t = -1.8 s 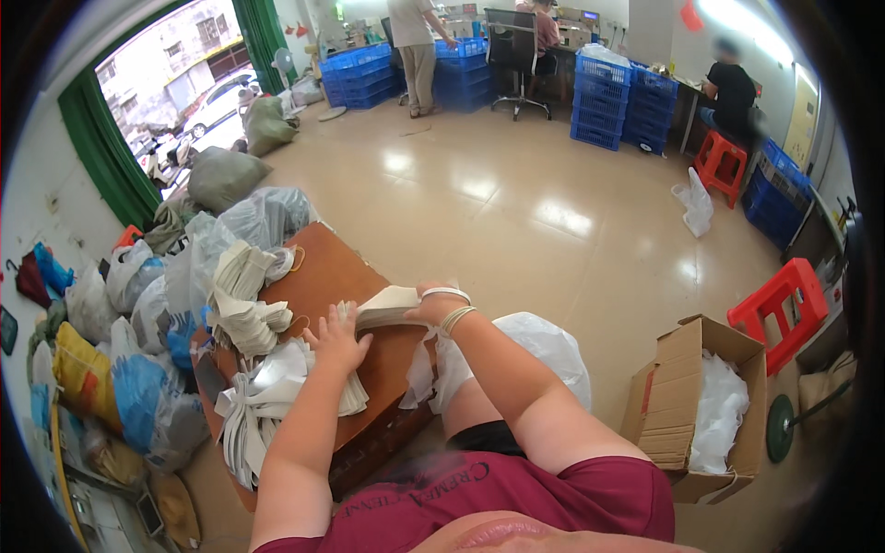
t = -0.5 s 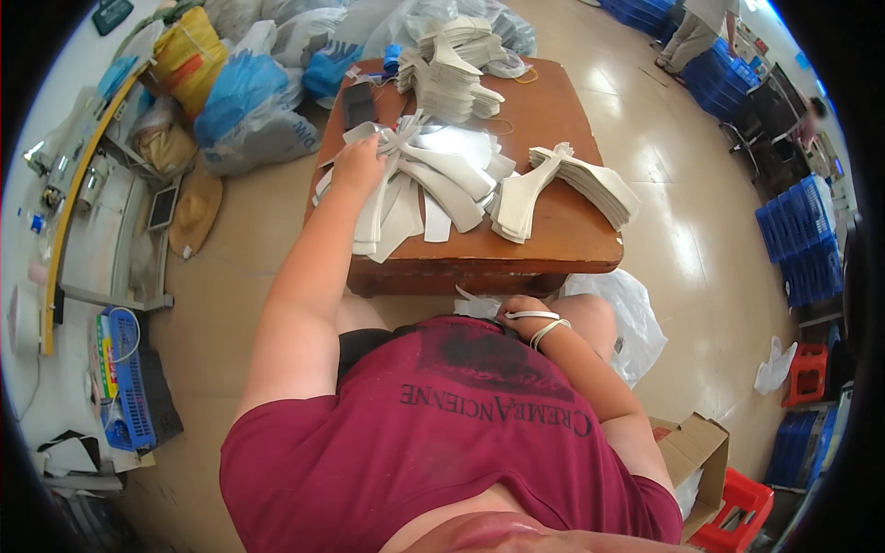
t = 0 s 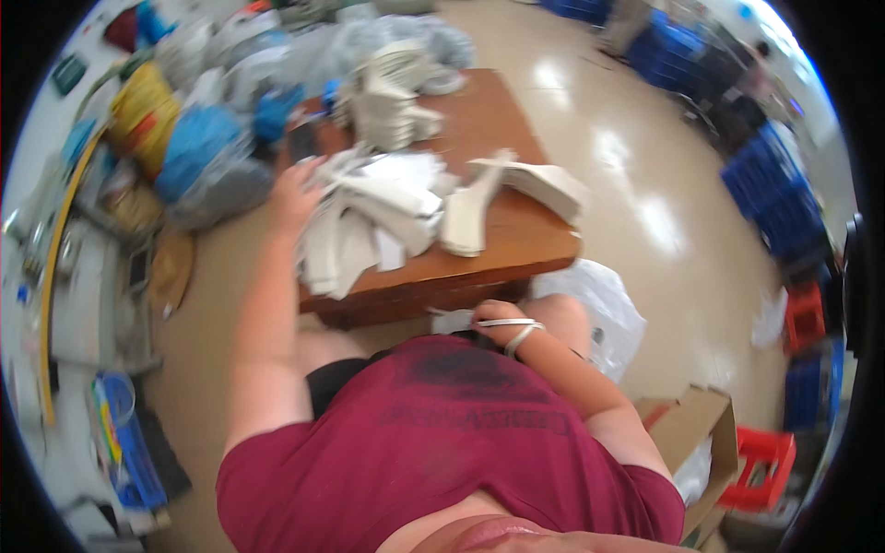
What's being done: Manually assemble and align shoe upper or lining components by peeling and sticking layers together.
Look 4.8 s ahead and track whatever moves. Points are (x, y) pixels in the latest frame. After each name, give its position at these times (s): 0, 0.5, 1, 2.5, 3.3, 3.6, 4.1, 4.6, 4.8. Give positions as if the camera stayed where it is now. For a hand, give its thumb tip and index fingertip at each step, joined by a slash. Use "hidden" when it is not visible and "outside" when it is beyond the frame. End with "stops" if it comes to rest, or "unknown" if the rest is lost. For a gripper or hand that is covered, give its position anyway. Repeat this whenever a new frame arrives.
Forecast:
cream Y-shaped shoe upper piece: (321, 187) (376, 290) (450, 331) (458, 329) (458, 315) (465, 311) (435, 300) (387, 289) (295, 227)
bunch of white backing paper: (454, 321) (430, 336) (452, 357) (454, 326) (442, 362) (450, 356) (432, 355) (451, 341) (472, 335)
left hand: (313, 189)/(315, 162) (374, 289)/(375, 272) (443, 334)/(447, 327) (452, 349)/(464, 339) (445, 316)/(455, 317) (455, 307)/(462, 306) (421, 277)/(434, 281) (350, 236)/(361, 248) (230, 207)/(243, 219)
right hand: (472, 326)/(473, 323) (461, 358)/(458, 356) (464, 371)/(459, 365) (483, 342)/(482, 322) (469, 341)/(464, 327) (477, 330)/(470, 315) (470, 343)/(468, 341) (483, 378)/(482, 386) (529, 361)/(534, 356)

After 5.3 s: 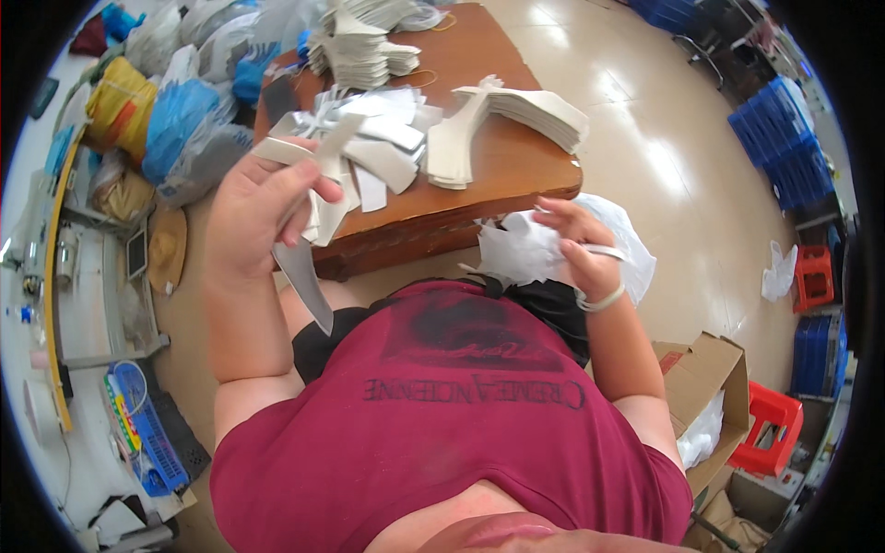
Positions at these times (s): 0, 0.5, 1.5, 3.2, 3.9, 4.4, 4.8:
cream Y-shaped shoe upper piece: (315, 177) (454, 166) (499, 101) (491, 101) stops
cream Y-shaped shoe upper piece: hidden hidden hidden hidden (330, 135) (262, 114) (313, 261)
bunch of white backing paper: (523, 250) (502, 253) (553, 197) (557, 202) (466, 257) (470, 248) (454, 255)
left hand: (296, 157)/(311, 145) (427, 156)/(442, 144) (463, 116)/(469, 94) (470, 133)/(459, 111) (315, 136)/(315, 112) (232, 120)/(228, 83) (297, 172)/(352, 133)
right hand: (561, 245)/(568, 253) (525, 232)/(545, 238) (560, 101)/(576, 100) (553, 125)/(572, 119) (476, 266)/(486, 260) (473, 262)/(489, 257) (437, 276)/(467, 262)

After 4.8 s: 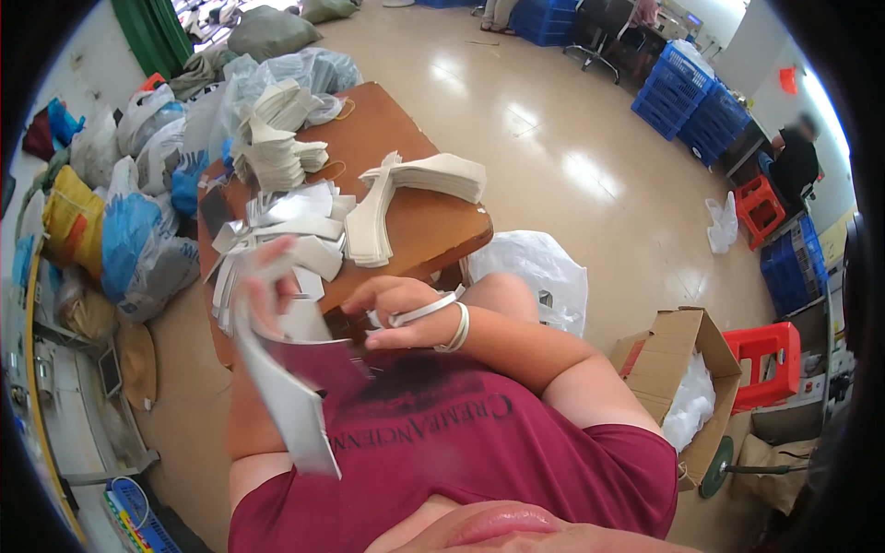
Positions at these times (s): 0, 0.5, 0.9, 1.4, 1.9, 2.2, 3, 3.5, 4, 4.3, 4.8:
cream Y-shaped shoe upper piece: (270, 353) (347, 336) (356, 332) (370, 329) (351, 294) (366, 310) (368, 326) (364, 314) (317, 309) (352, 313) (372, 324)
bunch of white backing paper: (384, 324) (398, 337) (414, 342) (420, 335) (410, 331) (391, 345) (400, 352) (404, 345) (413, 335) (397, 346) (407, 343)
silver Y-shaped layer: hidden hidden (371, 313) (387, 302) (366, 272) (383, 304) (386, 312) (387, 317) (386, 311) (381, 324) (377, 319)
left hand: (241, 282)/(277, 240) (350, 303)/(394, 274) (389, 307)/(386, 263) (376, 318)/(402, 290) (354, 291)/(363, 257) (380, 335)/(385, 309) (387, 320)/(389, 312) (380, 303)/(381, 296) (333, 294)/(342, 287) (372, 309)/(378, 298) (389, 318)/(393, 307)
right hand: (374, 344)/(397, 326) (382, 320)/(392, 311) (395, 308)/(423, 312) (403, 305)/(431, 305) (413, 309)/(440, 303) (391, 328)/(412, 324) (394, 332)/(417, 328) (401, 325)/(422, 318) (412, 310)/(438, 304) (397, 330)/(420, 322) (408, 324)/(426, 315)

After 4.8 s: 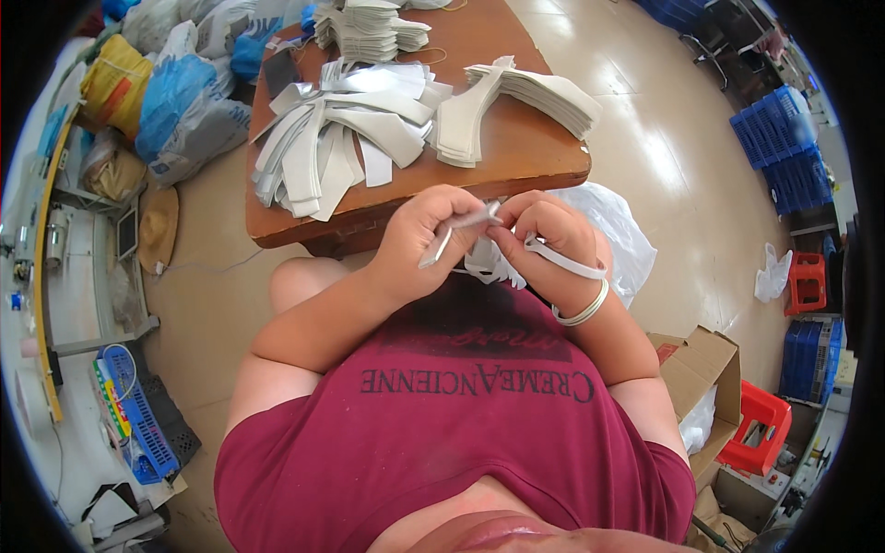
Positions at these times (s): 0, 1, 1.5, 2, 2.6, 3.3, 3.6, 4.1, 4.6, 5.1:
cream Y-shaped shoe upper piece: (456, 228) (459, 249) (457, 256) (458, 223) (468, 239) (455, 236) (465, 224) (470, 214) (461, 211) (429, 180)
bunch of white backing paper: (491, 263) (498, 241) (496, 239) (476, 265) (500, 234) (493, 252) (493, 268) (491, 260) (482, 259) (483, 224)
silver Y-shaped layer: (463, 224) hidden hidden hidden hidden (461, 238) (461, 239) (461, 241) (461, 242) (414, 233)
left hand: (478, 227)/(485, 216) (471, 249)/(486, 228) (470, 263)/(485, 245) (465, 217)/(478, 206) (471, 238)/(484, 221) (462, 243)/(475, 228) (464, 217)/(479, 211) (472, 205)/(490, 203) (463, 200)/(475, 190) (414, 159)/(423, 153)
right hand: (498, 241)/(525, 238) (510, 240)/(504, 228) (505, 253)/(498, 231) (487, 235)/(490, 210) (515, 241)/(504, 220) (507, 240)/(501, 230) (499, 231)/(506, 216) (498, 228)/(502, 213) (496, 242)/(492, 226) (509, 276)/(506, 283)

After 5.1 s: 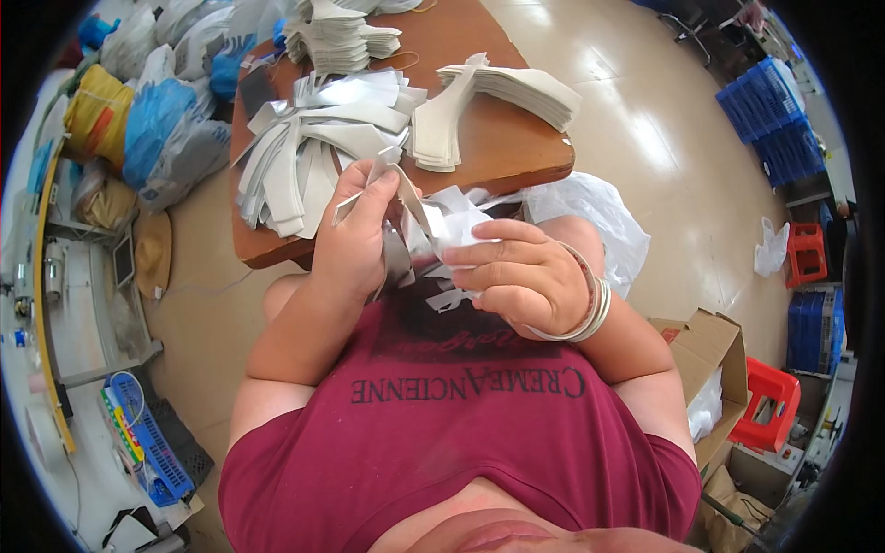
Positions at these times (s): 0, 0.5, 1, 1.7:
cream Y-shaped shoe upper piece: (401, 194) (361, 168) (403, 172) (499, 225)
bunch of white backing paper: (456, 235) (505, 251) (485, 248) (527, 242)
silver Y-shaped layer: (391, 249) (302, 208) (347, 216) (384, 268)
left hand: (383, 174)/(392, 167) (250, 145)/(261, 130) (307, 133)/(326, 117) (404, 286)/(416, 229)
right hand: (487, 285)/(484, 294) (563, 274)/(557, 271) (481, 239)/(508, 231) (574, 235)/(612, 241)

